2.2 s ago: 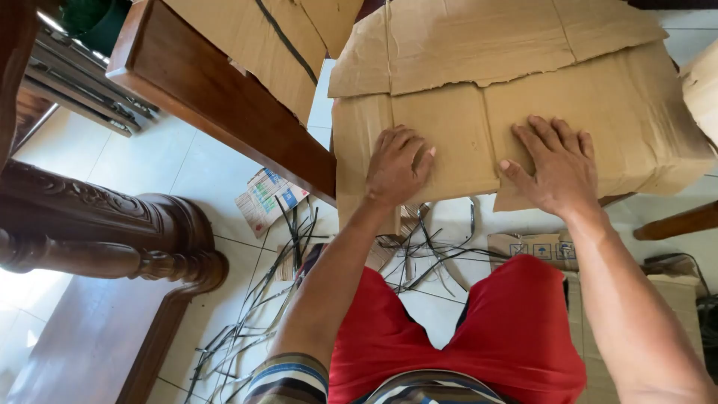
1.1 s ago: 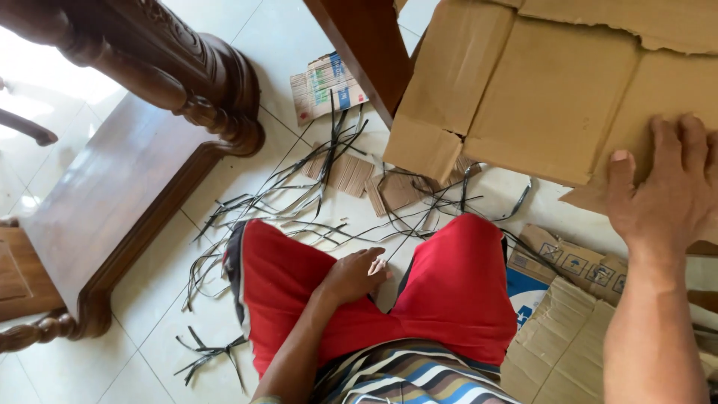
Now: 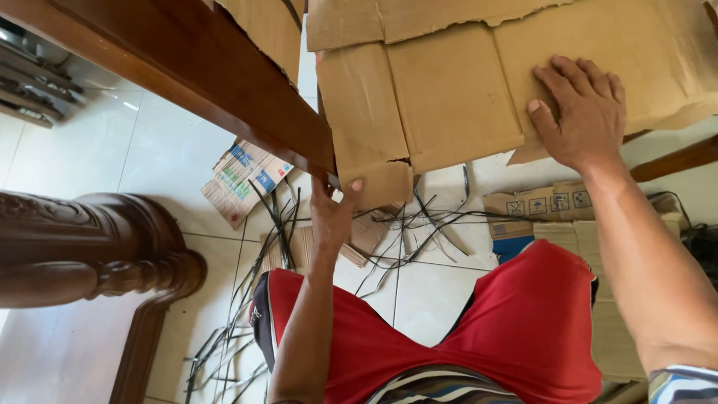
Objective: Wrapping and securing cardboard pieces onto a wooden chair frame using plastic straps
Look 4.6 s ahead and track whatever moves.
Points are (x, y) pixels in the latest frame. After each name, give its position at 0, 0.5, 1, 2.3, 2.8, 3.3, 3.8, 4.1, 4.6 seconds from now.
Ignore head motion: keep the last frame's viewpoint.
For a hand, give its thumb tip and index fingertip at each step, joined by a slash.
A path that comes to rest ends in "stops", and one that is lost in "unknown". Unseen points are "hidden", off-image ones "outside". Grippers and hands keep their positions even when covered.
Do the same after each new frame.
left hand: (360, 181)/(328, 157) (361, 181)/(344, 153) (357, 212)/(343, 194) (376, 238)/(364, 214) (380, 258)/(365, 233) (387, 247)/(370, 220) (389, 238)/(375, 213) (383, 234)/(368, 208) (373, 231)/(366, 205)
right hand: (536, 102)/(540, 68) (536, 100)/(538, 68) (535, 98)/(540, 64) (550, 98)/(549, 67) (546, 93)/(550, 70) (566, 98)/(554, 85) (569, 100)/(555, 86) (569, 101)/(555, 87) (552, 104)/(554, 85)

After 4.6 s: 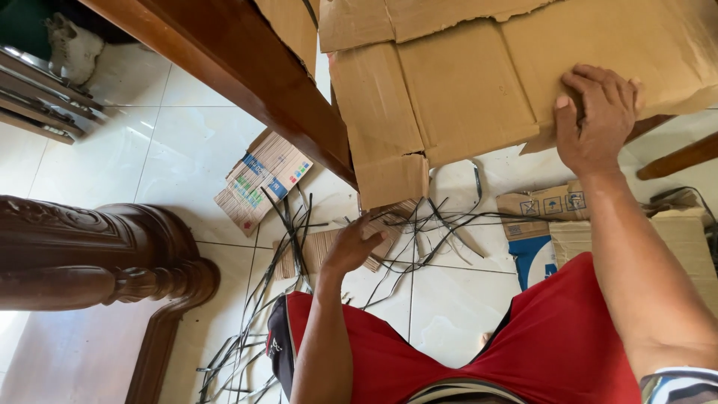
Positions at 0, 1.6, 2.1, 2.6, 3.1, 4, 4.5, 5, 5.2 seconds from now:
black plastic strap: hidden hidden (301, 273) (329, 280) (430, 279) (464, 273) (463, 250) (558, 148) (589, 146)
black plastic strap: hidden hidden hidden hidden (254, 284) (271, 252) (295, 261) (403, 203) (403, 183)
left hand: (386, 233)/(378, 208) (355, 232)/(354, 236) (321, 268)/(301, 263) (344, 237)/(348, 239) (433, 263)/(438, 263) (324, 235)/(323, 231) (345, 233)/(346, 229) (407, 202)/(408, 204) (392, 182)/(390, 180)
right hand: (563, 96)/(563, 80) (569, 139)/(564, 145) unknown

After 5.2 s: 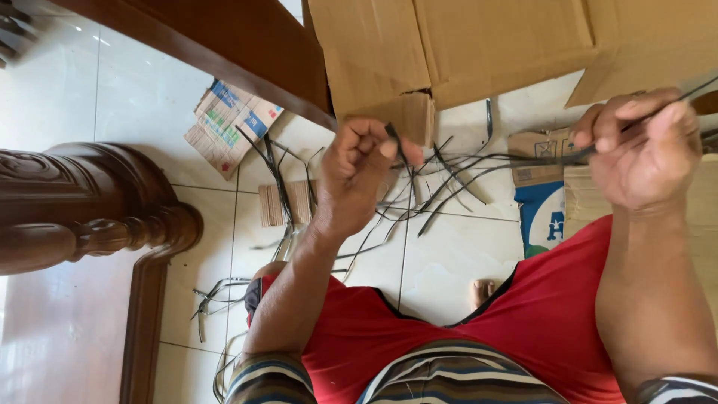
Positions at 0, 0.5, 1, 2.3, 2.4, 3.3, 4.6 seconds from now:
black plastic strap: (679, 99) (483, 232) (461, 241) (470, 273) stops
black plastic strap: (411, 191) (409, 205) (390, 206) (434, 209) (438, 205) (436, 211) (439, 212)
left hand: (392, 148)/(390, 145) (415, 154)/(419, 148) (402, 154)/(405, 156) (444, 171)/(440, 172) (443, 170)/(440, 173) (443, 169)/(447, 178) (453, 182)/(449, 182)
right hand: (666, 113)/(621, 123) (455, 190)/(442, 213) (435, 202)/(427, 193) (485, 154)/(479, 171) (494, 151)/(486, 166) (448, 179)/(444, 184) (459, 171)/(454, 177)

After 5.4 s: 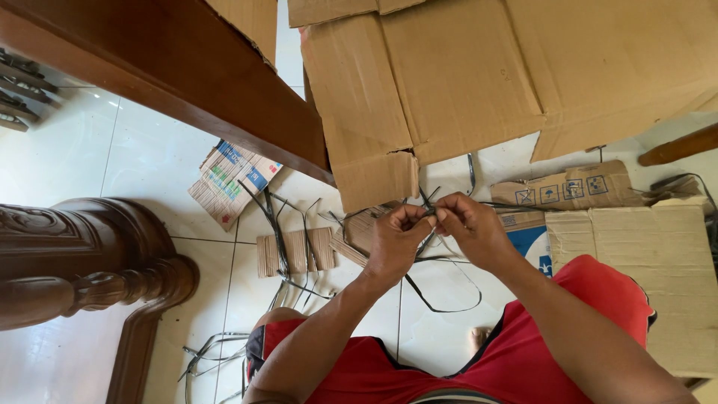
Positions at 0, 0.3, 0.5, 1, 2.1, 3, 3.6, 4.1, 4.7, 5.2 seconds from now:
black plastic strap: (466, 309) (467, 308) (472, 311) (466, 300) (463, 291) (463, 297) (464, 305) (461, 301) (462, 305) (455, 310)
left hand: (435, 217)/(434, 217) (440, 215)/(439, 214) (434, 213)/(436, 213) (443, 216)/(443, 222) (424, 210)/(427, 210) (422, 212)/(425, 218) (423, 214)/(430, 216) (433, 215)/(435, 214) (430, 218)/(435, 227) (426, 224)/(432, 235)
right hand: (440, 213)/(435, 212) (442, 218)/(434, 214) (442, 218)/(434, 213) (439, 221)/(432, 220) (436, 213)/(429, 207) (437, 216)/(430, 209) (439, 204)/(438, 208) (444, 198)/(444, 205) (439, 210)/(440, 214) (446, 214)/(451, 220)

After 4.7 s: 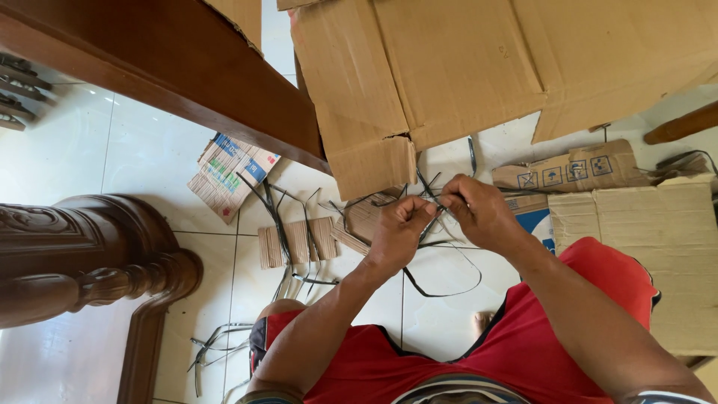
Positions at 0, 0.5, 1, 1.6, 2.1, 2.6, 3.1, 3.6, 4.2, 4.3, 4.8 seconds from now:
black plastic strap: (467, 291) (460, 296) (460, 297) (435, 221) (453, 207) (490, 197) (523, 187) (502, 218) (507, 232) (514, 230) (520, 189)
black plastic strap: (426, 230) (426, 230) (439, 228) (404, 203) (429, 181) (451, 209) (447, 228) (469, 247) (480, 243) (492, 248) (503, 222)
left hand: (433, 204)/(438, 213) (429, 210)/(435, 221) (450, 224)/(449, 221) (403, 186)/(396, 197) (442, 185)/(438, 195) (408, 126)/(420, 129) (426, 130)/(441, 132) (447, 152)/(469, 154) (461, 175)/(480, 176) (466, 171)/(482, 172) (474, 158)/(489, 158)
right hand: (442, 195)/(443, 199) (449, 199)/(454, 205) (470, 186)/(451, 188) (436, 227)/(433, 241) (453, 217)/(444, 218) (503, 214)/(478, 224) (531, 204)/(501, 207) (509, 227)/(481, 230) (502, 234)/(495, 262) (513, 237)/(507, 266) (524, 196)/(506, 207)

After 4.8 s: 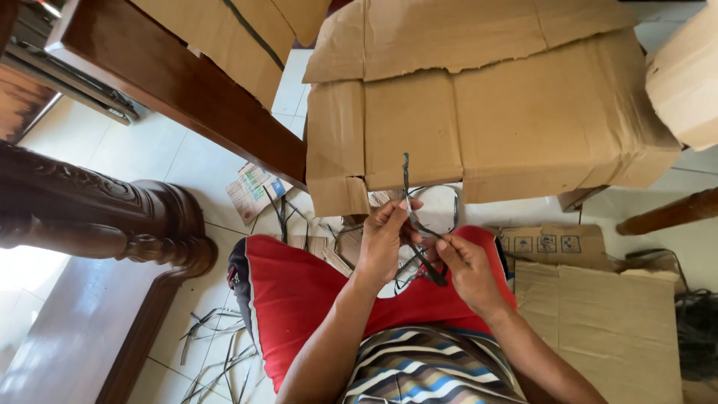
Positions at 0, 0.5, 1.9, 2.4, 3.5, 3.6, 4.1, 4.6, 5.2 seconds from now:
black plastic strap: (438, 237) (409, 236) (407, 228) (407, 229) (445, 214) stops
black plastic strap: (420, 258) (370, 263) (344, 255) (343, 256) (324, 254) (324, 258) (326, 260) (321, 264) (318, 265)
left hand: (405, 206)/(418, 209) (371, 205)/(381, 211) (345, 203)/(358, 204) (345, 204)/(356, 204) (324, 217)/(330, 223) (327, 219)/(335, 223) (341, 224)/(355, 221) stops
right hand: (439, 243)/(425, 248) (409, 242)/(397, 244) (410, 235)/(397, 245) (409, 234)/(396, 243) (458, 213)/(451, 219) stops

